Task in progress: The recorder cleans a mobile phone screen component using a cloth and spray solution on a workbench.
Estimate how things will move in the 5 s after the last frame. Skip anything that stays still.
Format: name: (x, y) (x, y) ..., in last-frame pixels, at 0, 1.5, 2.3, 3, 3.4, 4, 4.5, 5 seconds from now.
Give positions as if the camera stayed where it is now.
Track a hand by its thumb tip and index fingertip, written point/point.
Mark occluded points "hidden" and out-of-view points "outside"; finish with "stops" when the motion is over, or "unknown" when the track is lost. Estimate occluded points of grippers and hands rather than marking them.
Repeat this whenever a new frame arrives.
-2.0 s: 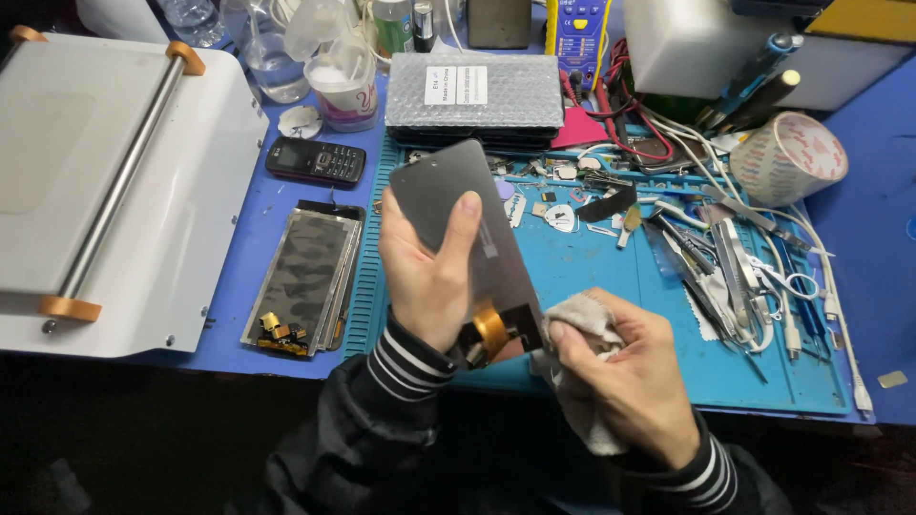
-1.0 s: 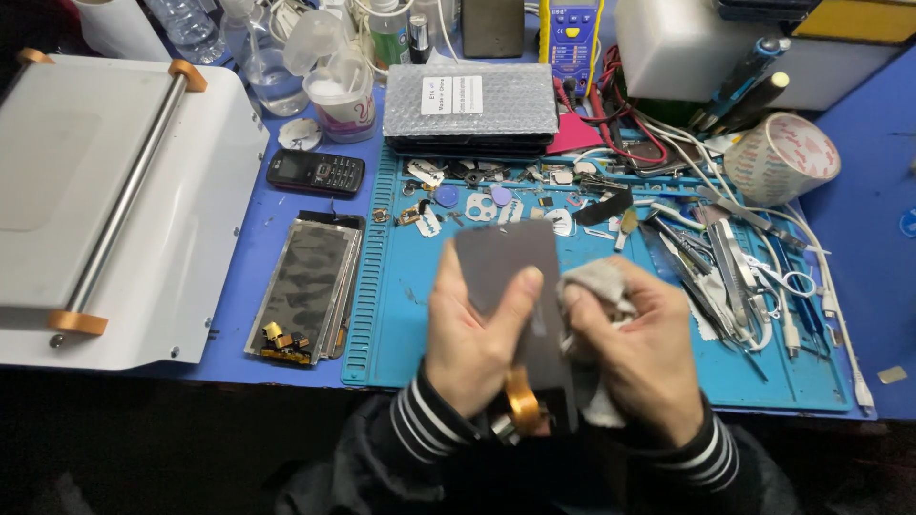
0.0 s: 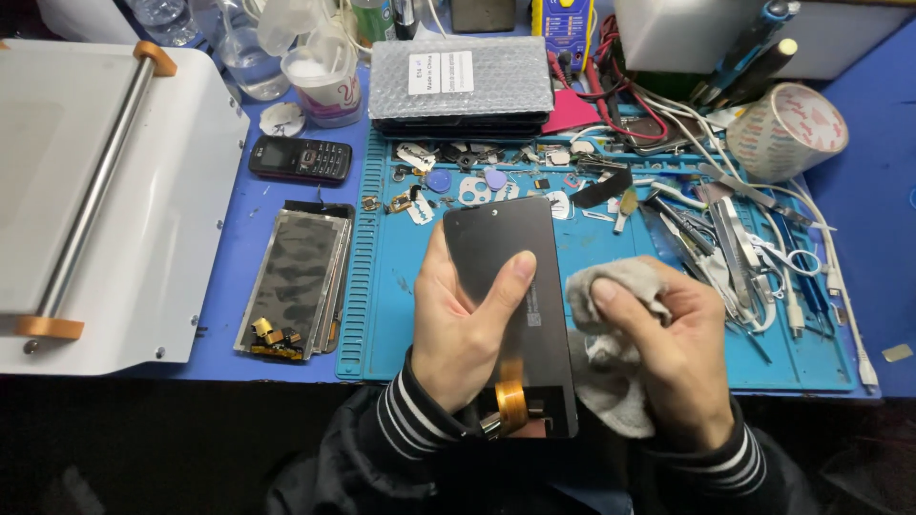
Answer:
phone screen panel with orange flex cable: (512, 318) (536, 354) (534, 355) (524, 352) (531, 357) (530, 363) (551, 365) (599, 269)
grey-white cleaning cloth: (613, 338) (619, 299) (615, 300) (609, 313) (616, 306) (627, 339) (641, 345) (682, 336)
left hand: (529, 266)/(512, 226) (554, 302)/(541, 257) (556, 305)/(544, 265) (555, 312)/(544, 269) (558, 318)/(547, 272) (553, 309)/(554, 263) (577, 335)/(570, 292) (431, 299)/(494, 237)
right hand: (600, 293)/(585, 290) (591, 274)/(586, 262) (588, 267)/(583, 259) (589, 272)/(584, 266) (590, 273)/(589, 270) (619, 300)/(609, 294) (621, 310)/(609, 300) (717, 263)/(700, 274)

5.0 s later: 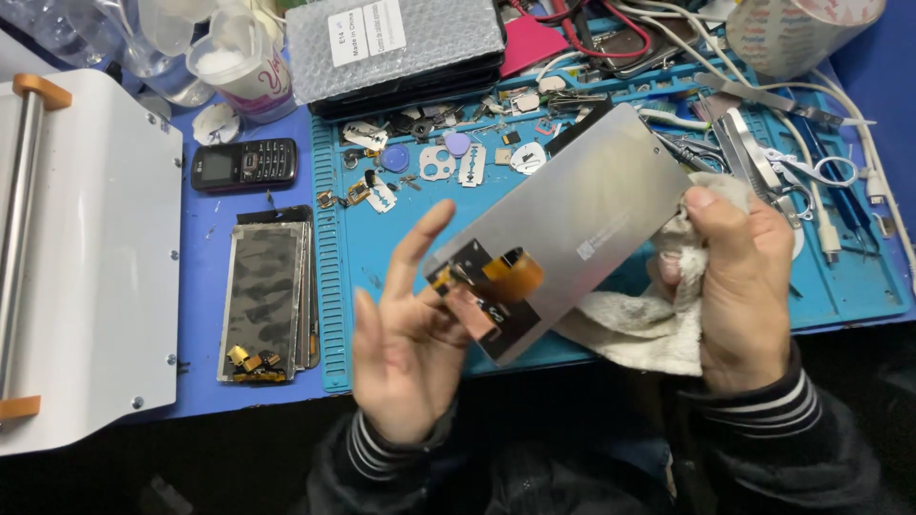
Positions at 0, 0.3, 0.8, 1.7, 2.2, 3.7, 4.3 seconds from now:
phone screen panel with orange flex cable: (561, 232) (476, 251) (430, 235) (451, 260) (428, 246) (437, 262) (453, 262)
grey-white cleaning cloth: (670, 286) (608, 319) (590, 321) (600, 289) (581, 299) (588, 276) (601, 283)
left hand: (370, 307)/(440, 215) (560, 304)/(556, 252) (498, 236)/(491, 210) (532, 262)/(518, 240) (516, 250)/(496, 230) (509, 266)/(495, 239) (528, 284)/(499, 238)
right hand: (700, 197)/(684, 212) (619, 261)/(612, 244) (589, 282)/(573, 267) (583, 244)/(581, 244) (569, 257)/(568, 257) (562, 253)/(559, 247) (592, 227)/(586, 228)

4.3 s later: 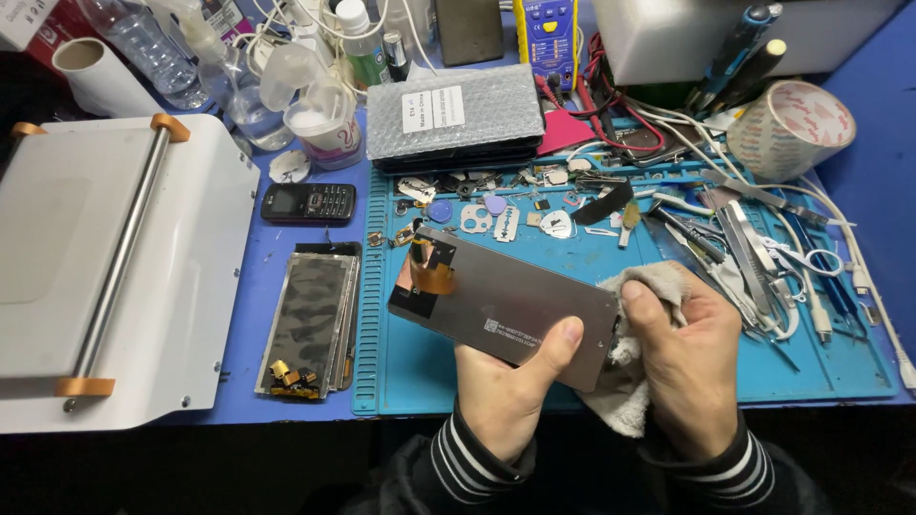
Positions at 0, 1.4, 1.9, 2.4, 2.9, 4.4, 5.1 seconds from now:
phone screen panel with orange flex cable: (504, 308) (485, 309) (474, 300) (496, 294) (478, 273) (498, 292) (496, 303)
grey-white cleaning cloth: (630, 343) (644, 334) (589, 384) (626, 339) (590, 363) (622, 365) (634, 341)
left hand: (570, 333)/(545, 292) (524, 341)/(513, 302) (537, 322)/(524, 313) (571, 302)/(549, 283) (552, 280)/(533, 272) (562, 303)/(542, 283) (573, 318)/(555, 297)
right hand: (624, 293)/(617, 293) (614, 321)/(610, 314) (593, 344)/(589, 338) (612, 307)/(611, 308) (584, 336)/(583, 335) (626, 323)/(613, 314) (622, 304)/(620, 302)

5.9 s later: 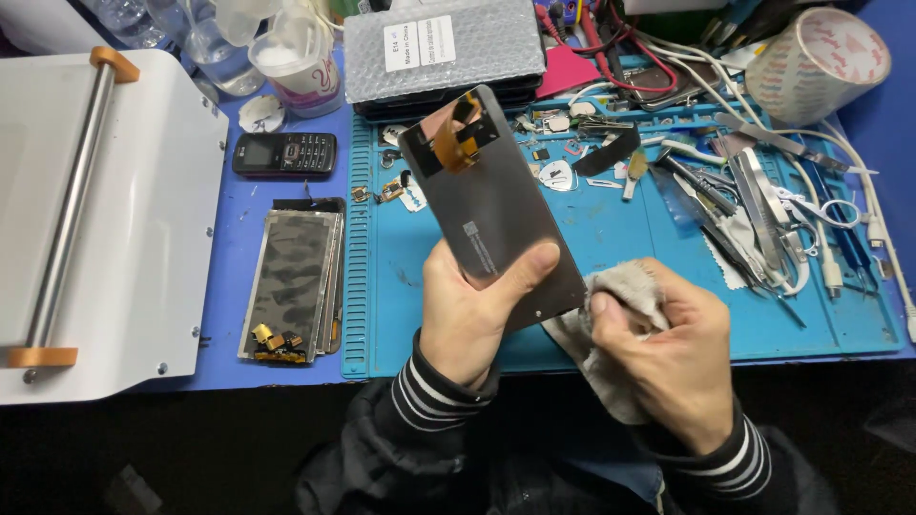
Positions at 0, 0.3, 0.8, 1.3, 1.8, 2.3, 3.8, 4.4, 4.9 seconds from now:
phone screen panel with orange flex cable: (494, 210) (485, 208) (494, 219) (486, 215) (475, 198) (490, 200) (515, 243) (518, 245) (491, 234)
grey-white cleaning cloth: (604, 332) (596, 336) (596, 328) (592, 336) (597, 336) (597, 337) (604, 299) (605, 291) (591, 314)
left hand: (548, 257)/(532, 241) (520, 233)/(507, 220) (523, 237)/(514, 225) (514, 233)/(504, 217) (506, 225)/(496, 208) (524, 232)/(512, 211) (539, 263)/(531, 254) (544, 264)/(540, 258) (532, 263)/(524, 259)
right hand: (594, 308)/(592, 298) (572, 316)/(569, 315) (567, 310)/(563, 312) (588, 309)/(570, 298) (596, 300)/(584, 300) (579, 321)/(574, 311) (569, 277)/(568, 268) (573, 264)/(569, 259) (563, 286)/(562, 282)

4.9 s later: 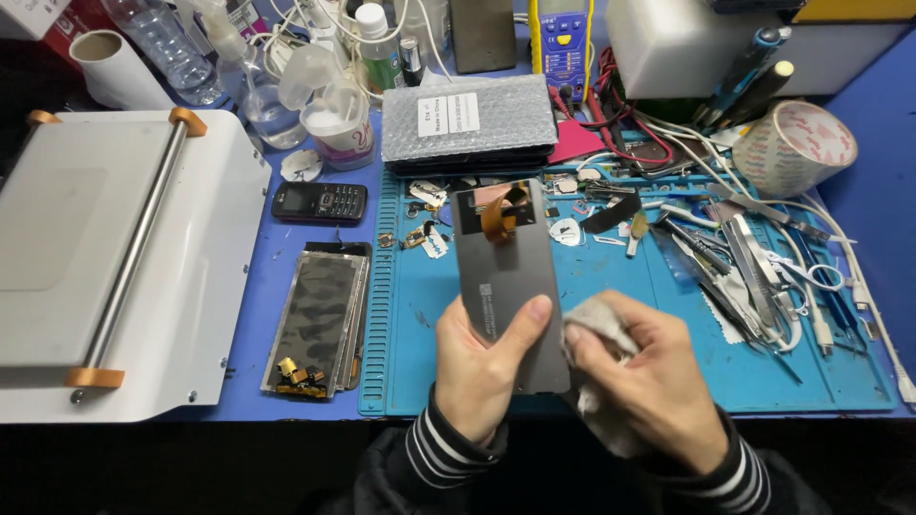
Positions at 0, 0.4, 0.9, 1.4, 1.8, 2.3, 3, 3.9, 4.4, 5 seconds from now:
phone screen panel with orange flex cable: (510, 286) (528, 298) (550, 327) (560, 331) (575, 339) (573, 333) (578, 339) (479, 258) (488, 259) (487, 260)
grey-white cleaning cloth: (601, 363) (612, 343) (625, 325) (637, 302) (657, 291) (656, 293) (660, 296) (616, 398) (593, 381) (596, 382)
left hand: (547, 313)/(539, 309) (557, 320)/(548, 315) (583, 352)/(572, 334) (594, 361)/(582, 341) (605, 369)/(593, 351) (608, 368)/(596, 347) (609, 368)/(596, 349) (510, 274)/(508, 266) stops
right hand: (575, 336)/(573, 332) (582, 318)/(578, 315) (604, 281)/(604, 286) (618, 265)/(620, 270) (635, 258)/(635, 256) (637, 252)/(635, 252) (637, 255)/(633, 249) (598, 377)/(589, 368) (576, 357)/(567, 351) (580, 357)/(575, 346)

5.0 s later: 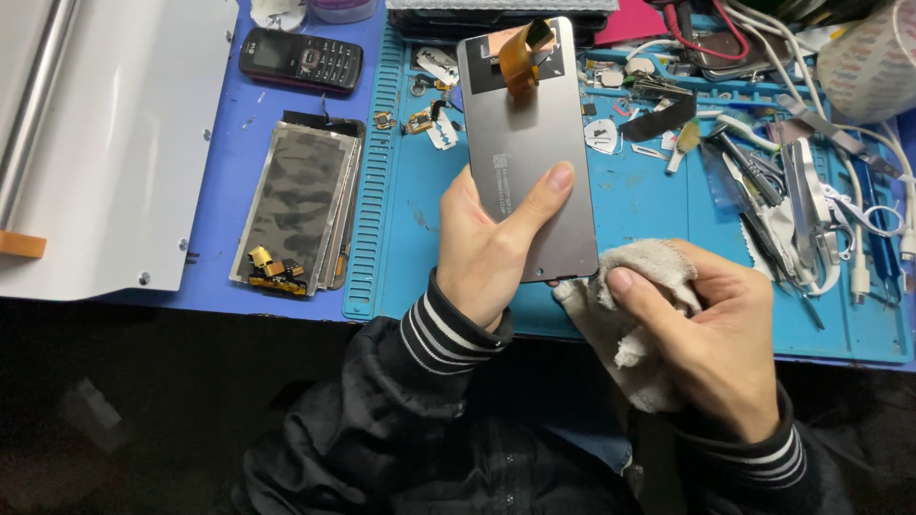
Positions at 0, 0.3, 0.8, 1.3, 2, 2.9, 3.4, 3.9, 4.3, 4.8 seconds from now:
phone screen panel with orange flex cable: (528, 152) (532, 150) (491, 156) (481, 128) (490, 142) (526, 151) (553, 185) (519, 156) (542, 183) (578, 227)
grey-white cleaning cloth: (630, 315) (629, 316) (621, 298) (602, 300) (625, 294) (634, 302) (652, 283) (621, 308) (645, 280) (674, 245)
left hand: (560, 179)/(552, 156) (567, 181)/(558, 167) (545, 182)/(524, 161) (532, 161)/(512, 150) (551, 176)/(527, 157) (573, 188)/(561, 170) (593, 219)/(585, 205) (569, 196)/(561, 184) (586, 220)/(578, 207) (613, 272)/(604, 238)
right hand: (617, 286)/(610, 271) (611, 288)/(606, 278) (613, 264)/(609, 248) (586, 279)/(587, 269) (623, 257)/(621, 242) (621, 268)/(620, 248) (629, 249)/(629, 235) (609, 269)/(608, 255) (618, 233)/(620, 226) (651, 187)/(653, 177)

